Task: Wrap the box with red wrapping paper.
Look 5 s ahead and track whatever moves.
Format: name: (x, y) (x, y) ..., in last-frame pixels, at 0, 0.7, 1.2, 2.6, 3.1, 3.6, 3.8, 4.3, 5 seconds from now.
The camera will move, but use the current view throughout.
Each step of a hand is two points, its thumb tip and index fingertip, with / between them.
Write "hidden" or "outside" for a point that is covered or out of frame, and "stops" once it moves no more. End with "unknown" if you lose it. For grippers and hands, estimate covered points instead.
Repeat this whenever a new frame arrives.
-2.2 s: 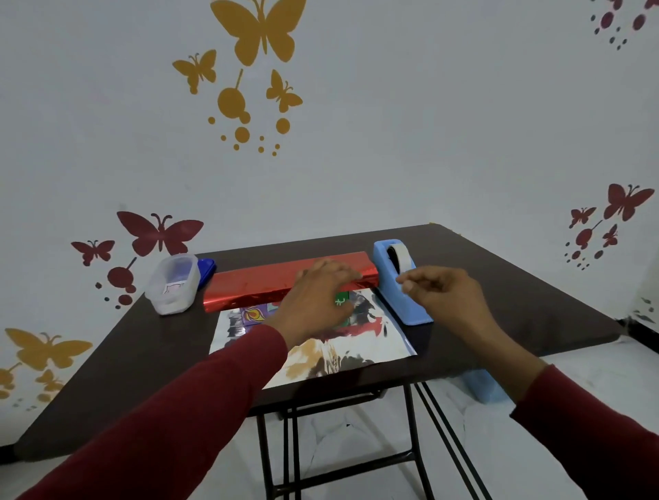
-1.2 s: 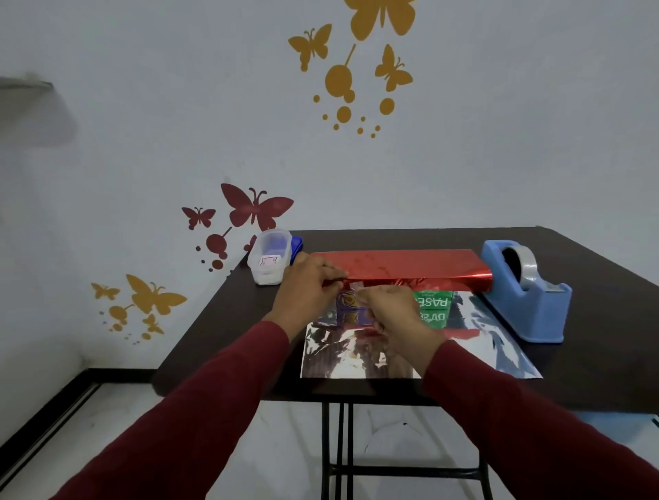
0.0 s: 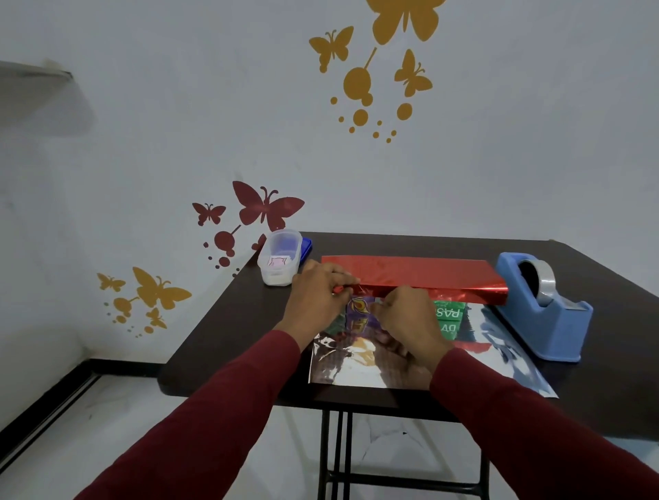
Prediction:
red foil wrapping paper: (412, 278) (410, 280) (411, 281) (408, 284) (397, 287) (374, 308) (382, 309) (395, 301) (394, 294)
purple and green box: (432, 318) (398, 312) (398, 312) hidden hidden hidden hidden hidden hidden
left hand: (352, 288)/(359, 278) (364, 346)/(370, 341) (361, 310)/(361, 317) (365, 255)/(362, 255) (358, 257)/(357, 259) (379, 268)/(395, 266) (386, 270)/(405, 269) (389, 290)/(388, 279) (383, 286)/(384, 279)
right hand: (374, 304)/(386, 324) (399, 322)/(403, 329) (446, 342)/(423, 331) (471, 262)/(459, 253) (424, 264)/(404, 266) (396, 312)/(387, 303) (430, 305)/(414, 280) (412, 303)/(411, 282) (416, 308)/(403, 282)

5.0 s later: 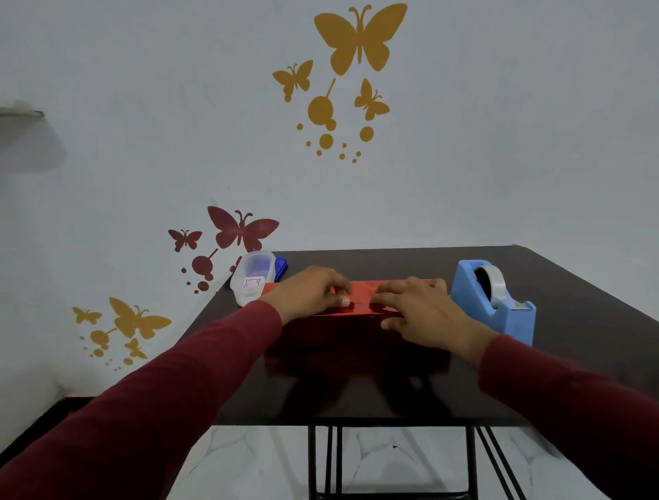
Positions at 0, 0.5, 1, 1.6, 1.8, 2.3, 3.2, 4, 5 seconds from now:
left hand: (347, 300)/(349, 293) (346, 286)/(344, 288) (348, 280)/(348, 285) (348, 317)/(344, 299) (340, 322)/(339, 300) (341, 312)/(349, 291) (342, 280)/(343, 284) (348, 328)/(348, 298) (339, 319)/(347, 300)
right hand: (379, 319)/(367, 295) (379, 319)/(366, 292) (379, 320)/(366, 286) (381, 322)/(378, 289) (383, 323)/(380, 290) (387, 323)/(390, 307) (388, 319)/(372, 289) (390, 323)/(377, 296) (400, 323)/(406, 299)

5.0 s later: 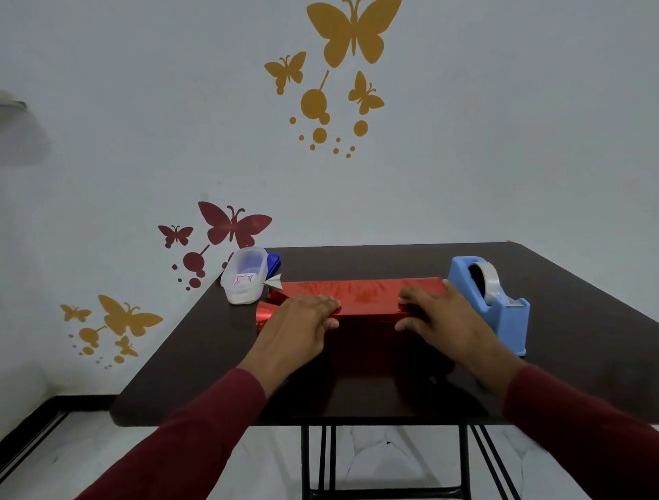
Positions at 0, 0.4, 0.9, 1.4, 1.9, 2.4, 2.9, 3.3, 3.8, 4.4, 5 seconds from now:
strip of clear tape: hidden hidden hidden hidden hidden (515, 314) (519, 323) (436, 292) (366, 285) (367, 295) (371, 300)
right hand: (393, 320)/(400, 296) (399, 319)/(411, 295) (501, 286)/(506, 292) (487, 290)/(491, 299) (517, 300)/(511, 295) (511, 319)/(517, 328) (523, 326)/(527, 340) (431, 290)/(440, 299) (367, 288)/(368, 286) (367, 295)/(371, 291) (362, 300)/(368, 294)

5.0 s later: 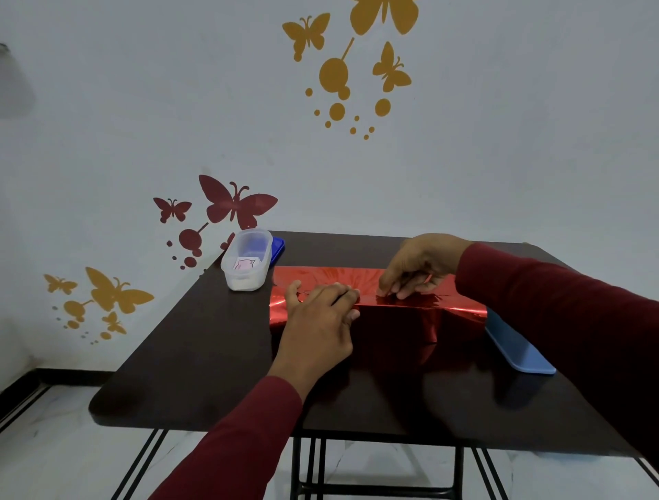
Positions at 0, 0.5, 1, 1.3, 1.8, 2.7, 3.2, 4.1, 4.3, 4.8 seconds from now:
red foil wrapping paper: (375, 305) (374, 306) (373, 305) (373, 305) (375, 305) (384, 306) (385, 307) (420, 310) stops
strip of clear tape: (387, 297) (390, 298) (392, 298) (395, 296) (408, 292) stops
left hand: (349, 312)/(354, 293) (346, 314)/(354, 293) (348, 313)/(354, 295) (348, 311)/(354, 295) (348, 313)/(354, 294) (347, 311)/(353, 292) (347, 311)/(353, 293) (524, 332)/(530, 276) (514, 331)/(525, 270) (503, 331)/(529, 268)
right hand: (380, 297)/(386, 291) (380, 294)/(390, 289) (384, 294)/(408, 289) (381, 297)/(418, 296) (439, 282)/(450, 265) (432, 283)/(443, 265) (408, 290)/(432, 272) (527, 303)/(542, 316) (519, 303)/(524, 318) (534, 295)/(528, 298)

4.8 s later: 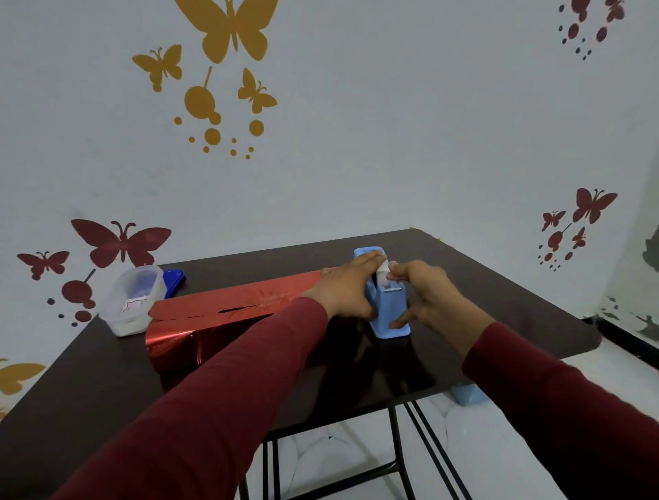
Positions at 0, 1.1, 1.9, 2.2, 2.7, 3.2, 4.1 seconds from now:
strip of clear tape: hidden hidden (412, 304) (414, 317) (413, 321) (302, 293) (229, 305)
left hand: (371, 312)/(384, 254) (390, 325)/(391, 252) (378, 314)/(392, 253) (386, 298)/(413, 257) (405, 309)/(409, 305) (290, 283)/(293, 279) (209, 305)/(201, 310)
right hand: (386, 276)/(387, 279) (392, 282)/(393, 290) (410, 314)/(411, 307) (408, 326)/(414, 342) (417, 331)/(415, 338) (313, 309)/(310, 308) (249, 304)/(255, 299)

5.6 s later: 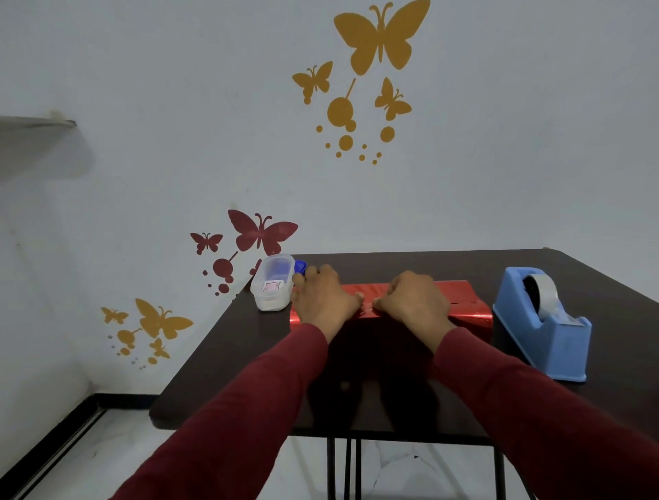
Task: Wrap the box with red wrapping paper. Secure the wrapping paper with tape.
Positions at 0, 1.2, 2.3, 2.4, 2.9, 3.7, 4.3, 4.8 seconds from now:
red foil wrapping paper: (379, 312) (379, 318) (372, 264) stops
left hand: (361, 295)/(333, 279) (329, 283)/(353, 313) (312, 245)/(339, 263) (309, 248)/(330, 258) (519, 323)/(499, 279) (568, 352)/(548, 282) (552, 339)/(557, 291) (550, 339)/(558, 298)
right hand: (379, 301)/(392, 303) (418, 291)/(396, 303) (417, 240)/(404, 253) (422, 242)/(414, 254) (571, 284)/(567, 289) (548, 292)/(540, 304) (562, 318)/(561, 322) (562, 335)/(560, 320)

